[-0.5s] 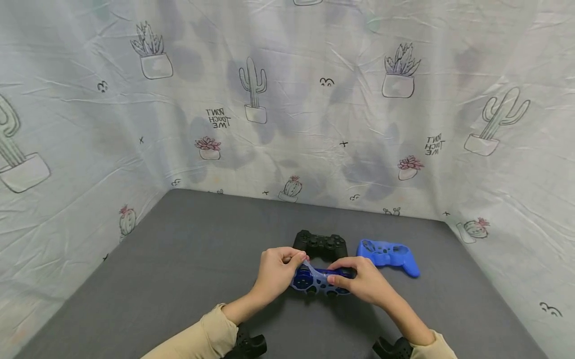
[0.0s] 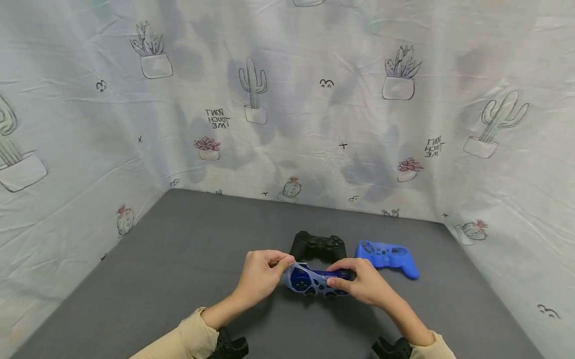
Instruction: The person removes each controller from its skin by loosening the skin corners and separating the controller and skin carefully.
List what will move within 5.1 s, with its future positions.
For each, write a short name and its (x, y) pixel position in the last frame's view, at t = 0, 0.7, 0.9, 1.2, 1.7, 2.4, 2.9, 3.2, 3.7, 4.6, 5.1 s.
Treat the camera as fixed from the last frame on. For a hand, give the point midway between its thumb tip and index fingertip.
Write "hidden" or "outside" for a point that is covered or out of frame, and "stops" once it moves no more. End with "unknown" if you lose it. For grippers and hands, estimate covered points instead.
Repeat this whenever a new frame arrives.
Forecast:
left hand: (293, 262) (287, 279) (287, 284) (280, 284) (282, 288) (298, 279) (306, 275) (304, 276) (305, 272) (303, 266) (301, 262)

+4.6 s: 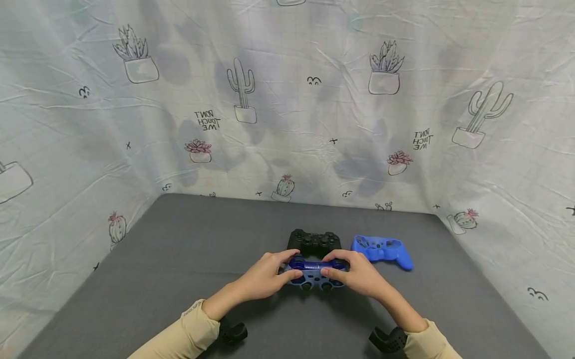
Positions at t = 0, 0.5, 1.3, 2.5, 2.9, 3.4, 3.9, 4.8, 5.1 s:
left hand: (299, 263) (296, 260) (294, 262) (289, 274) (289, 274) (286, 276) (282, 280) stops
right hand: (319, 269) (320, 266) (334, 268) (333, 283) stops

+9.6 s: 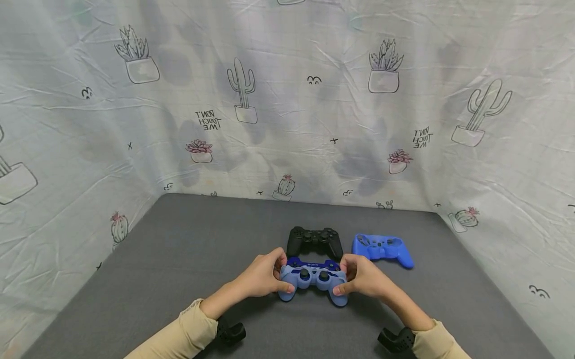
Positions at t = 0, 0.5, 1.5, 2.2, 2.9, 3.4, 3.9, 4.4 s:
left hand: (286, 281) (285, 284) (307, 277) stops
right hand: (338, 286) (338, 287) (323, 272) (321, 273) (322, 272) (321, 272) (323, 276) (321, 282)

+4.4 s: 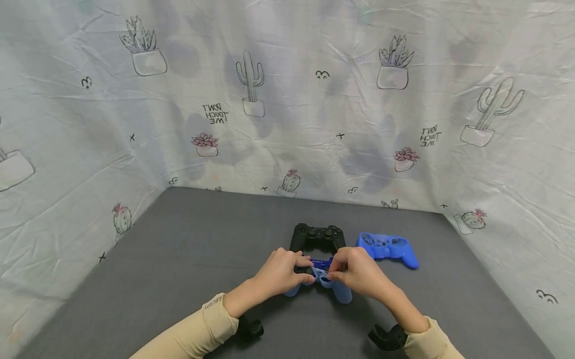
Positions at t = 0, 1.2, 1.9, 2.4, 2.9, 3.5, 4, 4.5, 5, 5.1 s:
left hand: (313, 274) (307, 268) (309, 265) (309, 267) (306, 281) (300, 280) (294, 289) stops

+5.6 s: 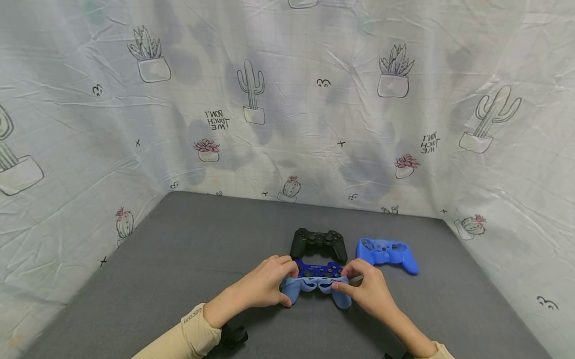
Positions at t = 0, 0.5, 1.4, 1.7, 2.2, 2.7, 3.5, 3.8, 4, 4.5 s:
right hand: (336, 285) (337, 284) (335, 292) (338, 299) (341, 301) (341, 298) (341, 300) (342, 300) (342, 298) (341, 293)

